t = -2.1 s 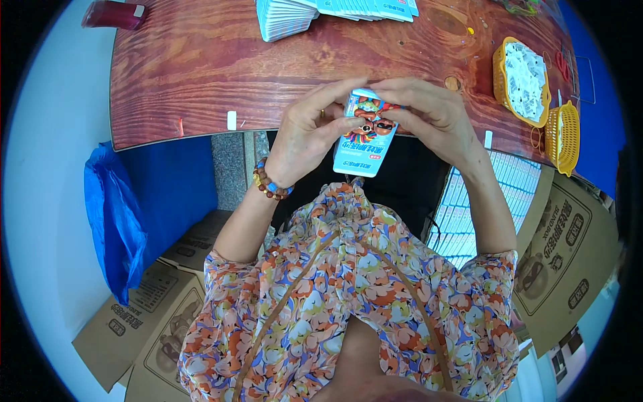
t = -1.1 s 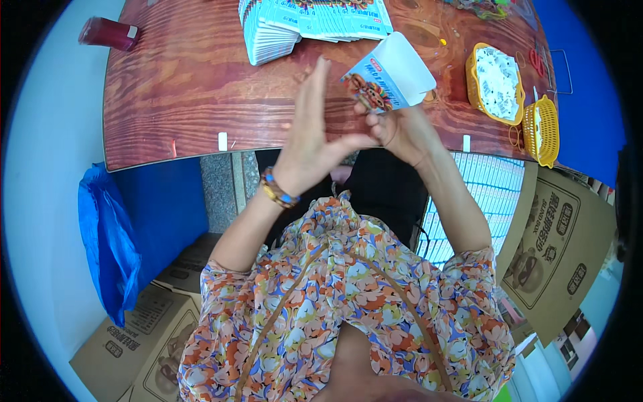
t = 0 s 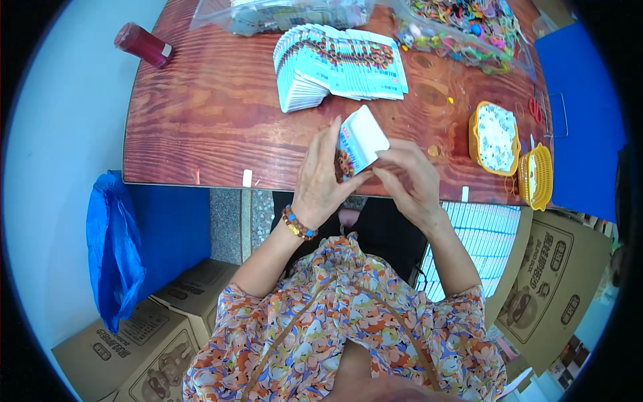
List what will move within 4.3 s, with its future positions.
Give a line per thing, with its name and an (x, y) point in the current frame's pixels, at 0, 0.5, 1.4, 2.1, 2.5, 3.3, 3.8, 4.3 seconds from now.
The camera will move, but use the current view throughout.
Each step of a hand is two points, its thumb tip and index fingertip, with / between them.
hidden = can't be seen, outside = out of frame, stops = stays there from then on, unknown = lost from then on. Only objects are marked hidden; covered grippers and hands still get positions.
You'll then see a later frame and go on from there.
small blue cartoon box: (358, 147) (217, 116) (204, 128) stops
stack of flat blue cartons: (337, 62) (329, 62) (310, 65) (317, 55) (313, 56) (326, 79) (324, 74) (310, 57)
small blue cartoon box: hidden hidden hidden hidden hidden (317, 73) (317, 70) (331, 69)
left hand: (363, 171)/(337, 116) (240, 125)/(206, 101) (302, 61)/(290, 52) (302, 49)/(297, 38) (282, 51)/(296, 58) (305, 97)/(287, 59) (316, 83)/(280, 64) (334, 84)/(298, 55)
right hand: (380, 170)/(382, 148) (370, 107)/(378, 59) (324, 121)/(324, 59) (321, 94)/(319, 51) (322, 93)/(322, 51) (343, 62)/(333, 53) (346, 53)/(350, 32) (335, 59)/(338, 49)

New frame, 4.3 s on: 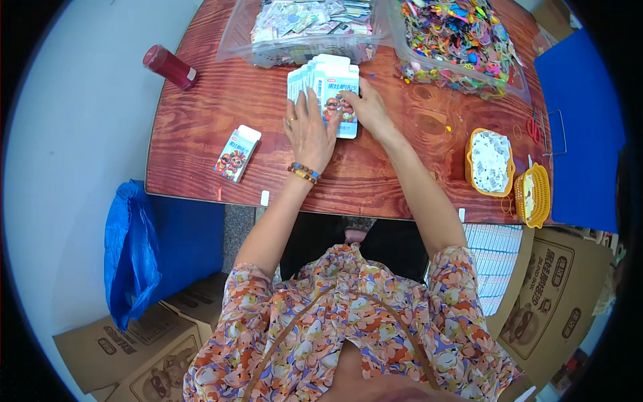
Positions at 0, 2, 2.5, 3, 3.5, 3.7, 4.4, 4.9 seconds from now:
small blue cartoon box: (236, 155) (296, 115) (290, 110) (286, 114) (322, 109) (336, 115) (358, 99) (408, 103)
green picture card packet: hidden hidden hidden (315, 11) (369, 81) (381, 103) (366, 100) (406, 114)
small blue cartoon box: (341, 102) (384, 124) stops
left hand: (343, 116)/(311, 89) (332, 148)/(293, 112) (329, 148)/(289, 106) (323, 150)/(285, 110) (344, 138)/(312, 90) (347, 144)/(324, 90) (360, 141)/(336, 87) (393, 151)/(381, 94)
right hand: (344, 92)/(347, 82) (330, 27)/(327, 23) (314, 26)/(328, 27) (326, 6)/(329, 5) (390, 58)/(381, 58) (395, 79)/(389, 76) (400, 86)/(398, 82) (433, 52)/(430, 52)

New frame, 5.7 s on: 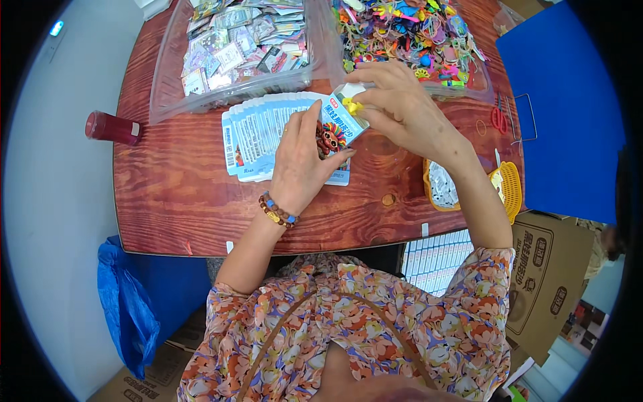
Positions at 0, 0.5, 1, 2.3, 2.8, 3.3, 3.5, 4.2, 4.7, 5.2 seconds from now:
small blue cartoon box: (339, 125) (337, 130) (341, 136) (354, 150) (378, 185) (383, 188) (384, 190) (396, 179) (387, 183) (400, 186)
green picture card packet: (343, 114) (344, 119) (350, 125) (363, 141) (387, 177) (394, 181) (394, 182) (405, 172) (396, 175) (409, 181)
small pale yellow card: hidden hidden hidden hidden hidden hidden hidden hidden (491, 182) (445, 183)
left hand: (346, 153)/(319, 103) (343, 160)/(313, 111) (347, 165)/(321, 117) (357, 180)/(333, 134) (380, 214)/(367, 168) (382, 214)/(375, 169) (382, 215)/(377, 170) (393, 204)/(386, 162) (386, 206)/(379, 164) (392, 209)/(388, 167)
right hand: (363, 111)/(357, 97) (436, 26)/(439, 24) (452, 18)/(446, 23) (427, 127)/(417, 116) (451, 167)/(453, 159) (462, 167)/(460, 159) (462, 167)/(460, 162) (438, 180)/(435, 169) (489, 183)/(491, 186) (458, 189)/(456, 187)

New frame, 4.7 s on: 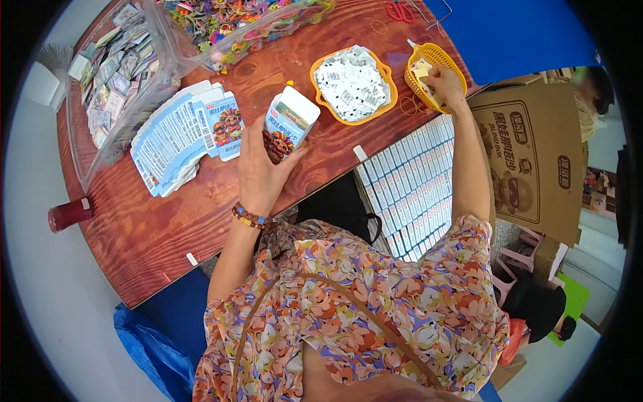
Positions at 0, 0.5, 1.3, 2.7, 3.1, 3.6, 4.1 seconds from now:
small blue cartoon box: (286, 128) (300, 123) (267, 124) (272, 171) (275, 173) (278, 173) (287, 172)
green picture card packet: (291, 116) (307, 113) (262, 107) hidden hidden hidden hidden
small pale yellow card: (426, 76) (342, 95) hidden hidden hidden hidden hidden
left hand: (301, 150)/(266, 115) (308, 151)/(273, 112) (289, 139)/(244, 115) (261, 171)/(250, 142) (267, 172)/(244, 142) (269, 172)/(260, 137) (277, 173)/(271, 143)
right hand: (424, 77)/(429, 80) (360, 93)/(358, 93) (285, 128)/(281, 109) (282, 141)/(270, 135) (288, 144)/(276, 136) (295, 157)/(274, 137) (303, 157)/(288, 138)

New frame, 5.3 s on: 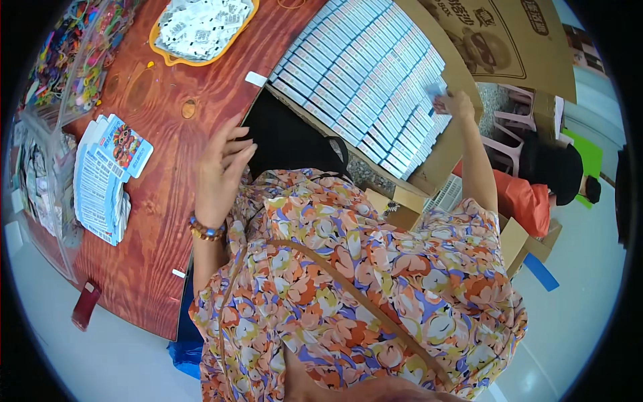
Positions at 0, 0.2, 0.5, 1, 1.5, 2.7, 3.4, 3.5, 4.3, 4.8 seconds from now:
small blue cartoon box: (438, 93) (432, 107) hidden hidden hidden hidden hidden hidden hidden hidden
small blue cartoon box: (126, 146) (126, 146) (126, 146) (126, 146) (127, 143) (141, 167) (125, 175) (124, 177) (137, 179) (148, 189)
left hand: (252, 149)/(239, 113) (241, 160)/(231, 127) (167, 166)/(149, 148) (146, 156)/(100, 160) (148, 159)/(100, 170) (137, 179)/(114, 178) (150, 173)/(99, 194) (149, 174)/(101, 193) (136, 193)/(103, 192) (144, 196)/(116, 188)
right hand: (436, 97)/(439, 95) (436, 112)/(439, 109) (422, 105)/(426, 103) (419, 3)/outside (106, 122)/(108, 114) (126, 147)/(112, 146) (121, 159)/(104, 148) (120, 160)/(101, 145) (121, 146)/(116, 149) (119, 159)/(114, 161)

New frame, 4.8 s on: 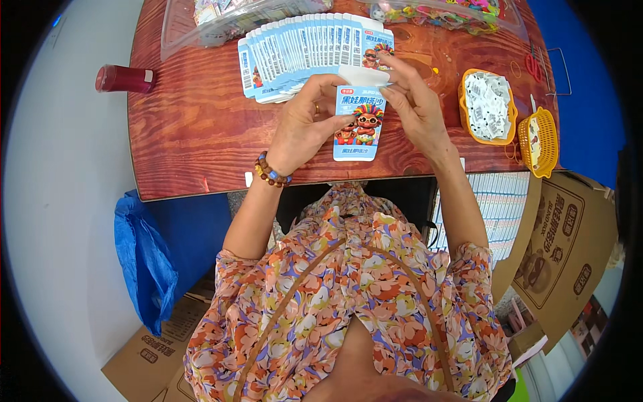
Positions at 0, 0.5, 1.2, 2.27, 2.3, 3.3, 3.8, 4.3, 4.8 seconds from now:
small blue cartoon box: (359, 121) (363, 131) (370, 129) (364, 134) (364, 131) (255, 103) (290, 68) (326, 65) (333, 63)
dark card packet with pink lettering: hidden hidden hidden hidden hidden hidden outside (344, 17) (338, 56)
left hand: (350, 119)/(345, 85) (356, 129)/(352, 91) (364, 130)/(355, 83) (354, 122)/(352, 87) (349, 119)/(345, 80) (289, 117)/(248, 79) (313, 88)/(267, 60) (348, 90)/(301, 51) (349, 89)/(305, 46)
right hand: (386, 87)/(375, 78) (389, 92)/(378, 85) (394, 106)/(378, 91) (391, 106)/(382, 93) (391, 98)/(382, 85) outside outside (381, 7)/(381, 4) (377, 52)/(371, 39)

